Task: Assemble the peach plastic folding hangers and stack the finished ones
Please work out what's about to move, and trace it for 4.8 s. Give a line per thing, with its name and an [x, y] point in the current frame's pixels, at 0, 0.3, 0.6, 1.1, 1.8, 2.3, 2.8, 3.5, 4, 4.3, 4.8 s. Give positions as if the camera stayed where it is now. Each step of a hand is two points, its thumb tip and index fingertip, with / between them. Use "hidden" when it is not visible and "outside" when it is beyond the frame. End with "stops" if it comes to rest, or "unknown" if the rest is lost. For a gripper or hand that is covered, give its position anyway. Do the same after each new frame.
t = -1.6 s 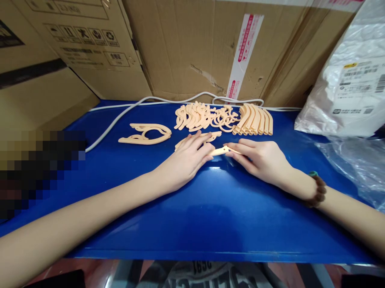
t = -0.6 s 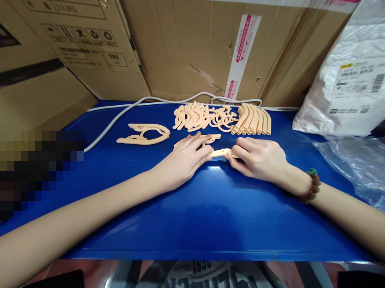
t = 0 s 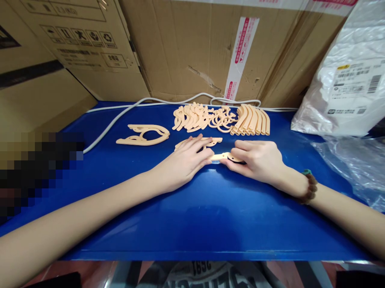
peach folding hanger: [213, 154] [213, 155] [213, 155] [206, 165] [201, 164] [203, 163] [204, 163] [204, 161] [208, 162] stops
left hand: [210, 161]/[213, 158] [210, 161]/[213, 159] [210, 161]/[213, 159] [206, 155]/[211, 154] [206, 154]/[205, 145] [206, 155]/[206, 142] [207, 156]/[207, 143] [202, 146]/[208, 143] [209, 163]/[213, 146] stops
right hand: [224, 161]/[238, 161] [224, 161]/[238, 161] [224, 162]/[238, 161] [226, 176]/[241, 170] [222, 200]/[220, 170] [220, 183]/[220, 164] [224, 180]/[213, 171] [229, 177]/[212, 171] [229, 182]/[212, 178] [230, 182]/[211, 179] [228, 172]/[214, 172]

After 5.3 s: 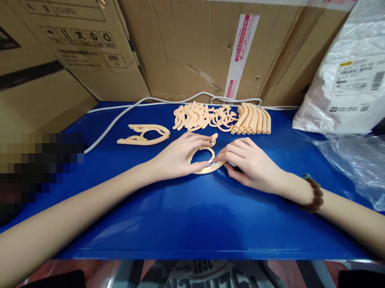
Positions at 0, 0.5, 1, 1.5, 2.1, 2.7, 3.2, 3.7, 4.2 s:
peach folding hanger: [208, 160] [208, 160] [207, 161] [203, 160] [210, 159] [211, 151] [209, 152] [209, 153] [165, 123]
left hand: [210, 164]/[214, 148] [210, 163]/[214, 148] [202, 150]/[215, 148] [201, 152]/[213, 147] [207, 171]/[215, 143] [210, 167]/[215, 135] [209, 169]/[214, 136] [207, 168]/[215, 137] [169, 138]/[172, 110]
right hand: [227, 164]/[216, 163] [227, 162]/[217, 159] [227, 159]/[216, 157] [226, 157]/[220, 153] [219, 178]/[211, 152] [229, 144]/[229, 150] [228, 147]/[230, 155] [227, 148]/[232, 156] [226, 153]/[222, 151]

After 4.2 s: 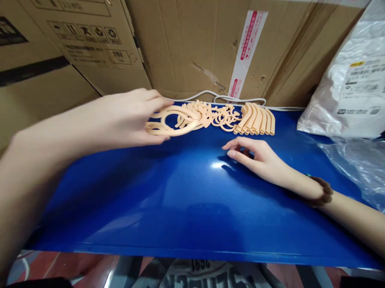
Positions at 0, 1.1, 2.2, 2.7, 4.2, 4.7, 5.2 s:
peach folding hanger: [168, 121] [147, 128] stops
left hand: [172, 137]/[175, 108] [143, 140]/[152, 118] [144, 138]/[152, 119] [145, 139]/[154, 119] [144, 139]/[153, 117] [143, 141]/[153, 113] [147, 140]/[151, 115]

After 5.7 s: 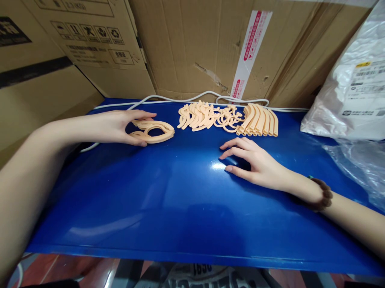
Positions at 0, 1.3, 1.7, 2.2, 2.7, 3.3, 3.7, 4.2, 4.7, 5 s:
peach curved hanger arm: [276, 122] [276, 122] [276, 122] [276, 122] [276, 122] [277, 122] [279, 120] [263, 112] [229, 159] [236, 166]
peach curved hanger arm: [272, 122] [272, 122] [272, 122] [272, 122] [272, 122] [273, 121] [276, 120] [265, 108] [229, 154] [235, 161]
left hand: [148, 141]/[154, 115] [152, 142]/[154, 115] [152, 142]/[155, 115] [194, 161]/[205, 129] [217, 160]/[215, 144] [214, 159]/[214, 144] [213, 159]/[214, 144] [212, 154]/[214, 127] [213, 158]/[214, 153] [215, 163]/[213, 159]
right hand: [227, 169]/[222, 161] [227, 169]/[222, 161] [228, 169]/[222, 161] [228, 170]/[220, 162] [238, 153]/[233, 150] [273, 123]/[275, 121] [278, 125]/[288, 119] [265, 126]/[270, 113] [238, 166]/[237, 160] [243, 148]/[243, 145]

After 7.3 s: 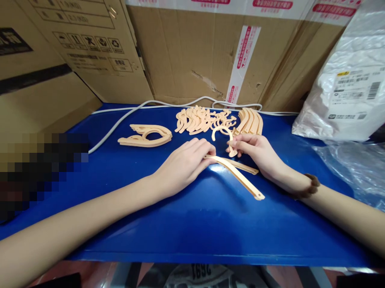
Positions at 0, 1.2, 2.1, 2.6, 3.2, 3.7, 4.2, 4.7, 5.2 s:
peach curved hanger arm: [236, 171] [198, 160] [196, 155] [196, 155] [197, 156] [197, 157] [202, 159] [208, 157] [209, 156]
peach hanger hook: [229, 137] [231, 137] [231, 139] [231, 139] [232, 140] [232, 139] [234, 138] [241, 133] [240, 134]
left hand: [216, 158]/[212, 160] [208, 164]/[199, 163] [203, 154]/[196, 160] [204, 155]/[197, 159] [204, 156]/[198, 160] [205, 156]/[198, 160] [207, 160]/[199, 166] [212, 161]/[209, 164] [212, 160]/[210, 161]
right hand: [228, 144]/[229, 150] [230, 143]/[230, 144] [227, 148]/[229, 143] [229, 145]/[228, 140] [228, 147]/[228, 140] [227, 145]/[228, 141] [229, 147]/[230, 142] [232, 143]/[232, 140] [232, 143]/[233, 135]

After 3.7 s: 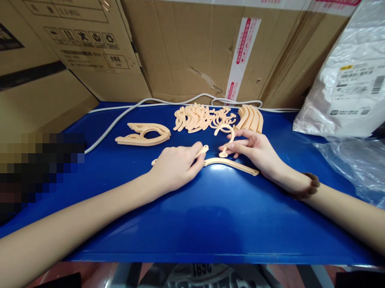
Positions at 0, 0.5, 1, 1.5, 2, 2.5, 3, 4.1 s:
peach curved hanger arm: [197, 155] [201, 157] [208, 155] [208, 154] [208, 158] stops
peach hanger hook: [232, 137] [233, 135] [241, 130] [240, 131] [234, 136] stops
left hand: [204, 154]/[198, 158] [206, 158]/[198, 165] [212, 160]/[208, 162] [211, 159]/[210, 159] [214, 163]/[212, 160] [214, 164]/[211, 160] [214, 162]/[209, 160] [213, 163]/[212, 156]
right hand: [227, 143]/[228, 139] [229, 145]/[230, 140] [231, 140]/[232, 138] [231, 141]/[232, 133] [229, 145]/[228, 133] [229, 146]/[231, 136] [228, 148]/[224, 131] [228, 145]/[223, 130]

